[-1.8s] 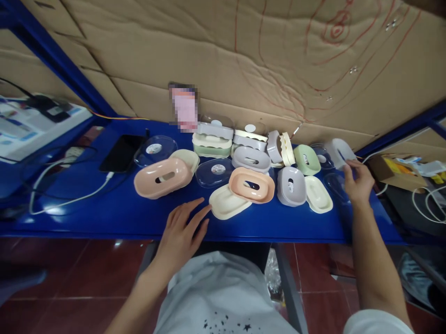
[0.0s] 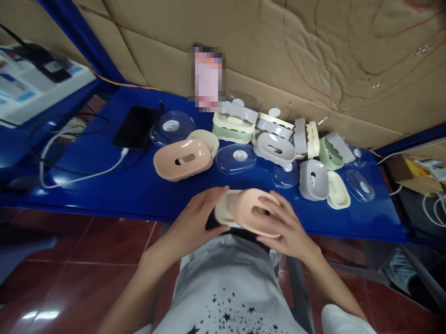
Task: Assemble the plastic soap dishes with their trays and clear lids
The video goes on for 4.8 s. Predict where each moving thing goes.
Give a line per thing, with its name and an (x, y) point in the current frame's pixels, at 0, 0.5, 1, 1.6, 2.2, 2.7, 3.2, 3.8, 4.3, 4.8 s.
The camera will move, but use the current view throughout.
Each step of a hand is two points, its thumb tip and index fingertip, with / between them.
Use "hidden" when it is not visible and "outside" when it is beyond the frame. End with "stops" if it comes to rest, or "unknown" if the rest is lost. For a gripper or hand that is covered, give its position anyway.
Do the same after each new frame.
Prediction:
cream tray: (233, 209) (239, 209) (244, 209) (244, 209) (244, 209) hidden hidden hidden hidden hidden
peach soap dish: (259, 212) (240, 209) (244, 207) (244, 206) (244, 206) (243, 204) (244, 208) (245, 211) (232, 213) hidden
peach soap dish: (183, 159) (183, 159) (183, 159) (167, 182) (145, 189) (146, 188) (146, 188) (146, 188) (146, 188) (160, 191)
clear lid with sticker: (236, 159) (236, 159) (236, 159) (236, 159) (233, 162) (245, 203) (245, 205) (246, 209) (232, 211) hidden
left hand: (225, 223)/(227, 189) (229, 230)/(232, 191) (199, 191)/(196, 164) (174, 199)/(170, 179) (184, 215)/(182, 196) (236, 220)/(227, 188) (236, 225)/(227, 186) (240, 227)/(241, 197) (221, 232)/(218, 201) unknown
right hand: (260, 235)/(255, 213) (244, 232)/(232, 212) (255, 232)/(257, 204) (279, 201)/(267, 186) (238, 176)/(229, 154) (249, 226)/(241, 200) (248, 224)/(238, 202) (248, 235)/(242, 206) (269, 175)/(254, 154) (175, 226)/(157, 204)

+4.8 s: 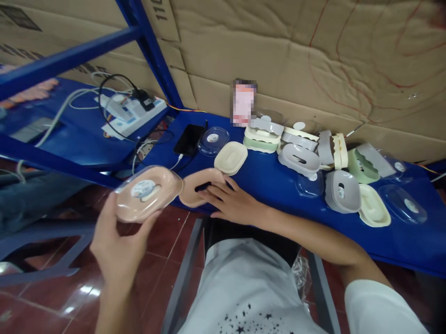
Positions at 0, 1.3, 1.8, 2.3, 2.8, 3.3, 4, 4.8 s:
peach soap dish: (202, 186) (298, 196) (275, 200) (265, 201) (266, 201) (279, 205) (282, 199) (239, 172)
cream tray: (231, 158) (266, 204) (264, 209) (264, 203) (266, 203) (279, 207) hidden hidden
clear lid with sticker: (213, 140) (213, 140) (213, 140) (213, 140) (239, 166) (261, 174) (282, 196) (239, 168)
right hand: (211, 216)/(199, 197) (299, 216)/(297, 204) (288, 220)/(279, 209) (275, 223)/(265, 212) (278, 220)/(275, 204) (292, 224)/(293, 206) (296, 218)/(296, 198) (257, 172)/(250, 161)

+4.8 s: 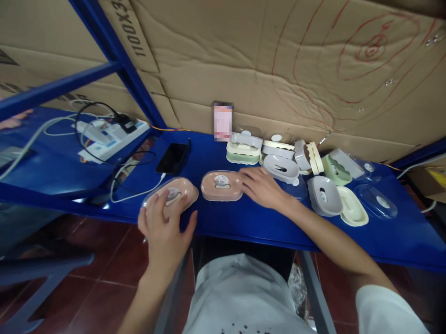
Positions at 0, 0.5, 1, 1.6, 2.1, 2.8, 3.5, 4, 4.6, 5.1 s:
peach soap dish: (171, 199) (168, 207) (155, 205) stops
peach soap dish: (222, 186) (216, 183) (212, 181) (201, 163) stops
clear lid with sticker: (169, 196) (167, 205) (153, 203) stops
clear lid with sticker: (222, 183) (216, 180) (211, 178) (200, 160) stops
grey soap dish: (281, 168) (281, 168) (281, 168) (279, 168) (246, 211) (229, 200) (217, 188) (245, 206) (245, 199) (241, 199)
clear lid with sticker: (295, 187) hidden hidden hidden (294, 180) (284, 191) stops
cream tray: (353, 207) (353, 207) (353, 207) (353, 207) (353, 207) (351, 206) (250, 238) (250, 208) stops
grey soap dish: (325, 196) (325, 196) (325, 196) (325, 196) (325, 196) (325, 196) (325, 196) (324, 194) (357, 208) (356, 209)
left hand: (192, 213)/(187, 193) (178, 219)/(173, 206) (168, 217)/(153, 201) (214, 228)/(216, 220) (238, 222)/(242, 211) (229, 217)/(231, 200) (218, 205)/(221, 191) (243, 221)/(248, 212) (250, 212)/(250, 205) (248, 213)/(246, 204)
right hand: (239, 185)/(232, 175) (222, 132)/(223, 133) (213, 193)/(203, 181) (274, 179)/(273, 165) (277, 211)/(275, 191) (340, 225)/(345, 215) (260, 265)/(253, 256) (313, 207)/(323, 196) (318, 213)/(320, 200) (263, 213)/(257, 196)

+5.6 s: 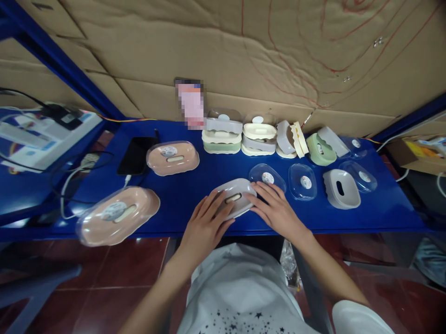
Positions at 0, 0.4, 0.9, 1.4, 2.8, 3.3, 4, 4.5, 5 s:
grey soap dish: (233, 198) (240, 207) (242, 206) (241, 207) (240, 206) (221, 202) (173, 191) stops
clear lid with sticker: (268, 180) (268, 180) (268, 180) (268, 180) (239, 204) (220, 199) (171, 188) stops
cream tray: (234, 200) (242, 208) (241, 208) (241, 208) hidden hidden hidden hidden hidden
grey soap dish: (285, 137) (285, 137) (285, 137) (285, 137) (285, 137) (285, 137) (284, 135) (244, 201) (219, 189)
cream tray: (300, 139) (300, 139) (300, 139) (300, 139) (300, 139) (300, 139) (300, 139) (300, 139) (273, 158)
left hand: (230, 218)/(235, 202) (232, 225)/(240, 216) (236, 226)/(243, 216) (233, 225)/(241, 214) (230, 223)/(228, 190) (216, 219)/(204, 191) (209, 217)/(216, 209) (233, 222)/(239, 212) (208, 215)/(212, 202)
right hand: (253, 208)/(244, 194) (256, 224)/(247, 216) (254, 226)/(245, 219) (255, 225)/(243, 216) (258, 223)/(242, 213) (252, 213)/(242, 192) (281, 146)/(285, 138) (283, 188)/(270, 179) (288, 180)/(281, 173)

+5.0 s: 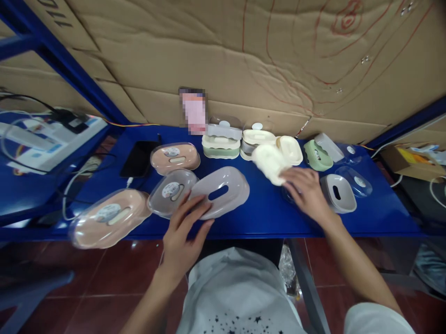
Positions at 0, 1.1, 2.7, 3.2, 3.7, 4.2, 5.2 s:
grey soap dish: (338, 193) (338, 193) (326, 196) (256, 206) (294, 210) (306, 205) (271, 210)
clear lid with sticker: (295, 185) (295, 185) (223, 192) stops
grey soap dish: (219, 192) (245, 206) (222, 194) stops
cream tray: (270, 163) (245, 208) hidden hidden hidden hidden hidden
cream tray: (259, 137) (259, 137) (259, 137) (259, 137) (259, 137) (262, 151) (255, 218)
grey soap dish: (251, 148) (251, 148) (251, 148) (259, 150) (262, 160) stops
cream tray: (249, 156) (249, 156) (249, 156) (257, 156) (261, 170) stops
left hand: (207, 217)/(211, 204) (230, 224)/(238, 216) (221, 217)/(225, 202) (258, 236)/(257, 224) (268, 219)/(280, 206) (261, 226)/(268, 209) (248, 228)/(257, 214)
right hand: (285, 184)/(278, 178) (265, 223)/(258, 208) (319, 208)/(320, 195) (268, 166)/(262, 155) (266, 167)/(264, 164) (272, 157)/(264, 153) (259, 226)/(253, 209)

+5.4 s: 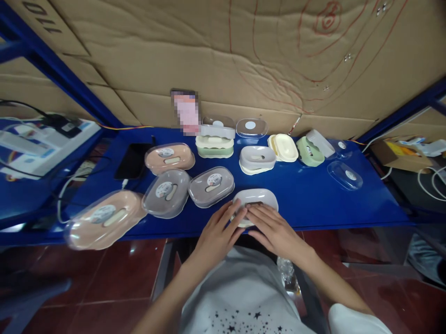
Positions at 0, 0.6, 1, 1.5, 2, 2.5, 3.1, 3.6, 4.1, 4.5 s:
grey soap dish: (255, 206) (251, 210) (246, 214) (247, 213) (247, 213) (247, 212) (259, 187) stops
grey soap dish: (257, 157) (257, 157) (257, 157) (257, 157) (257, 157) (257, 157) (257, 157) (257, 157) (272, 144) (258, 189)
clear lid with sticker: (346, 174) (346, 174) (341, 182) (248, 210) (248, 210) (248, 210) (261, 185) stops
left hand: (239, 228)/(247, 210) (241, 231)/(246, 212) (234, 231)/(240, 215) (236, 231)/(231, 199) (237, 230)/(233, 201) (237, 230)/(234, 202) (223, 213)/(221, 192) (251, 202)/(260, 194) (257, 195)/(267, 188) (233, 203)/(231, 184)
right hand: (246, 232)/(236, 213) (252, 236)/(240, 222) (335, 189)/(341, 175) (260, 225)/(258, 204) (253, 229)/(250, 210) (251, 230)/(246, 212) (282, 176)/(274, 160) (279, 164)/(276, 159) (279, 163)/(275, 154) (280, 202)/(273, 195)

